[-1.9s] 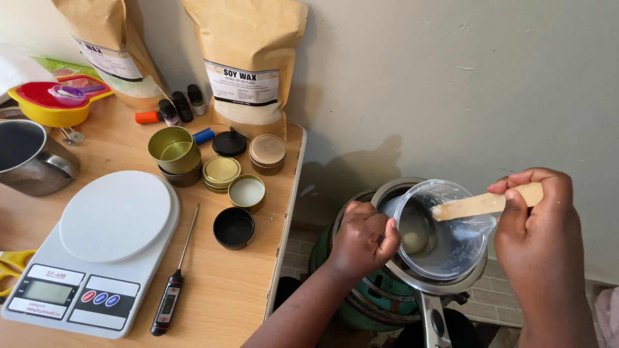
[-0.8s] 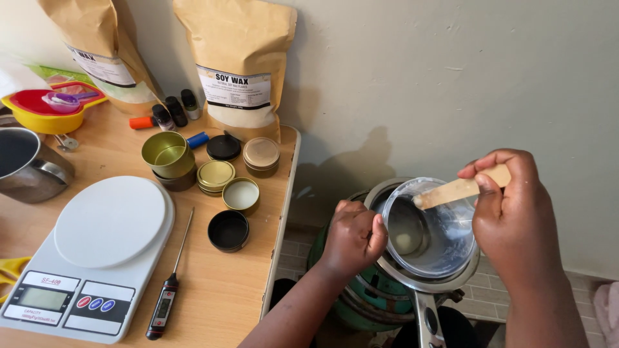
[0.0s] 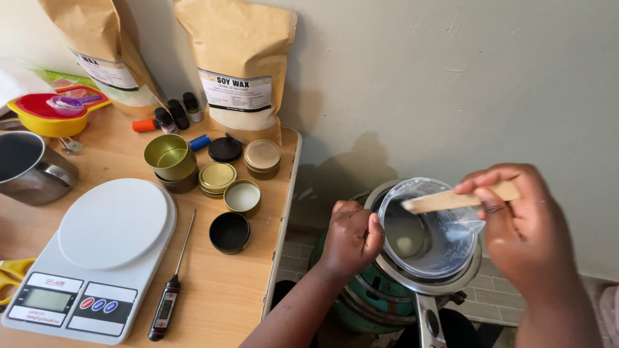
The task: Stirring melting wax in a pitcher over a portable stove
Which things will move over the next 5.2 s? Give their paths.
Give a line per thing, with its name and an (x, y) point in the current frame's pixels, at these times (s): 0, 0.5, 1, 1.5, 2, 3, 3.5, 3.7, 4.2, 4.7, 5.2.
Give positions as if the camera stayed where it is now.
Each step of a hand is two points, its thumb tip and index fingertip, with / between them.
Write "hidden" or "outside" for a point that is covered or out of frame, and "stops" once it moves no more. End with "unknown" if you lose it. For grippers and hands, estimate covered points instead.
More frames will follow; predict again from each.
wooden stirring stick: (460, 198) (462, 190) (403, 216) (461, 197) (477, 228) (467, 236) (446, 246) (457, 241) (470, 245) (444, 256) (462, 236)
right hand: (481, 197)/(483, 185) (495, 199)/(482, 173) (443, 226)/(426, 215) (488, 201)/(484, 191) (500, 232)/(504, 217) (485, 242)/(480, 229) (460, 247)/(464, 240) (478, 245)/(481, 230) (485, 254)/(477, 240) (470, 257)/(455, 255) (473, 250)/(483, 245)

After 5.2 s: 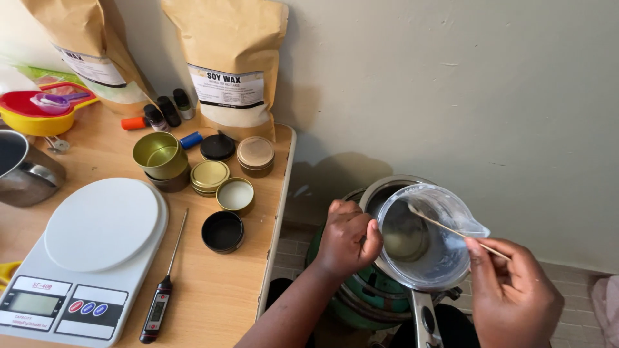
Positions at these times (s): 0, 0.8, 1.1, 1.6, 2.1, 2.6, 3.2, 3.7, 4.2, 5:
wooden stirring stick: (459, 234) (447, 238) (441, 251) (451, 233) (444, 243) (463, 246) (454, 238) (455, 260) (435, 257) (441, 254)
right hand: (471, 249)/(481, 243) (475, 251)/(473, 235) (469, 254)/(462, 244) (464, 260)/(465, 255) (477, 254)/(462, 243) (491, 250)/(488, 242) (475, 274)/(477, 257) (492, 276)/(475, 261) (446, 272)/(449, 263) (445, 262)/(443, 254)

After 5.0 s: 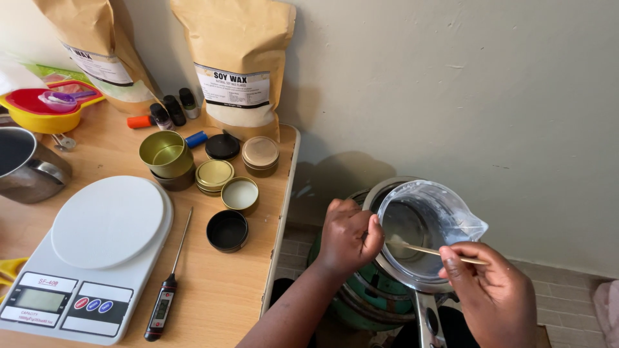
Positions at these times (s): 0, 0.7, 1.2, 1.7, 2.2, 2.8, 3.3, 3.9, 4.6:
wooden stirring stick: (443, 254) (456, 241) (437, 254) (437, 235) (452, 245) (459, 244) (471, 245) (455, 250) (438, 235)
right hand: (447, 262)/(445, 254) (478, 250)/(474, 241) (462, 260)/(453, 248) (450, 266)/(440, 245) (482, 261)/(471, 244) (480, 258)/(473, 244) (500, 263)/(490, 246) (476, 263)/(468, 250) (451, 267)/(449, 254)

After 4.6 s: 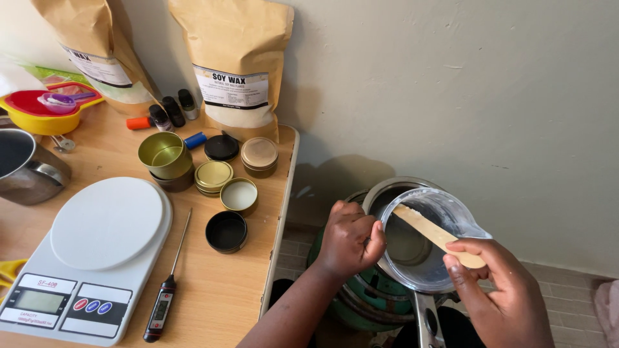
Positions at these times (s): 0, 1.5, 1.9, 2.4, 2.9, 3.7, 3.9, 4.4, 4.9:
clear plastic pitcher: (429, 239) (430, 240) (430, 240) (429, 239) (421, 230) (439, 247) (431, 242) (413, 218) (420, 221)
wooden stirring stick: (438, 236) (447, 239) (458, 244) (448, 260) (455, 252) (528, 317) (524, 307) (486, 266) (459, 247)
left hand: (377, 224)/(372, 242) (377, 225)/(374, 241) (377, 225)/(373, 241) (375, 223)/(374, 238) (374, 220)/(365, 235) (387, 250)/(372, 222) (383, 246)/(370, 223) (371, 218)/(358, 200) (371, 220)/(365, 202)
right hand: (451, 268)/(450, 254) (469, 275)/(459, 251) (492, 261)/(488, 242) (475, 266)/(471, 255) (477, 283)/(475, 259) outside/(552, 327) outside/(551, 328) (515, 327)/(509, 289) (494, 283)/(491, 259)

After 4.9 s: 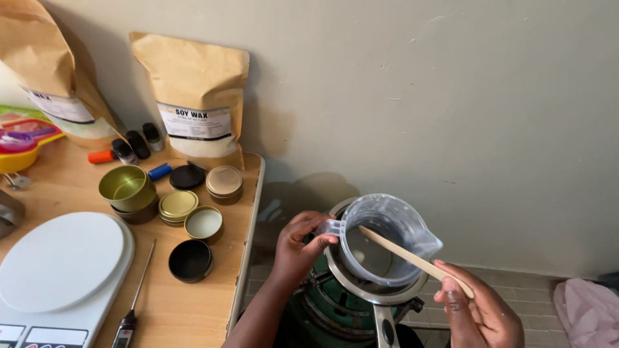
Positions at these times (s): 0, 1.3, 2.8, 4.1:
clear plastic pitcher: (383, 239) (382, 252) stops
wooden stirring stick: (417, 261) (416, 254) (401, 265) (411, 265)
right hand: (447, 292)/(444, 270) (437, 276)/(438, 257) (421, 278)/(422, 266) (437, 283)/(437, 270)

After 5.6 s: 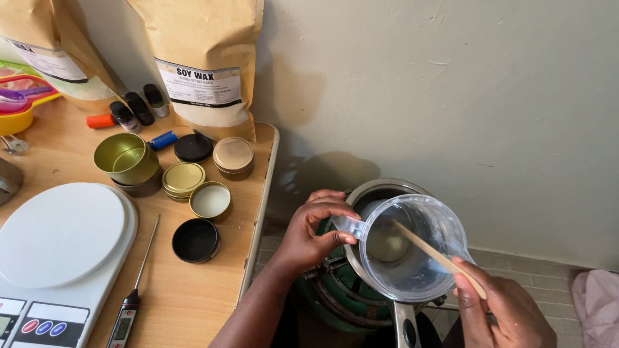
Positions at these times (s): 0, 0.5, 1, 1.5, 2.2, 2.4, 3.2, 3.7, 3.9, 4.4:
wooden stirring stick: (439, 258) (430, 276) (431, 255) (426, 269) (460, 263) (437, 265) (446, 257) (455, 264) (423, 273) (428, 276)
right hand: (459, 287)/(461, 267) (451, 295)/(451, 277) (457, 303)/(446, 272) (452, 295)/(454, 275) (488, 299)/(493, 274) (468, 295)/(471, 277) (464, 287)/(466, 265) (490, 301)/(491, 278) (446, 298)/(447, 279) (451, 295)/(453, 277)

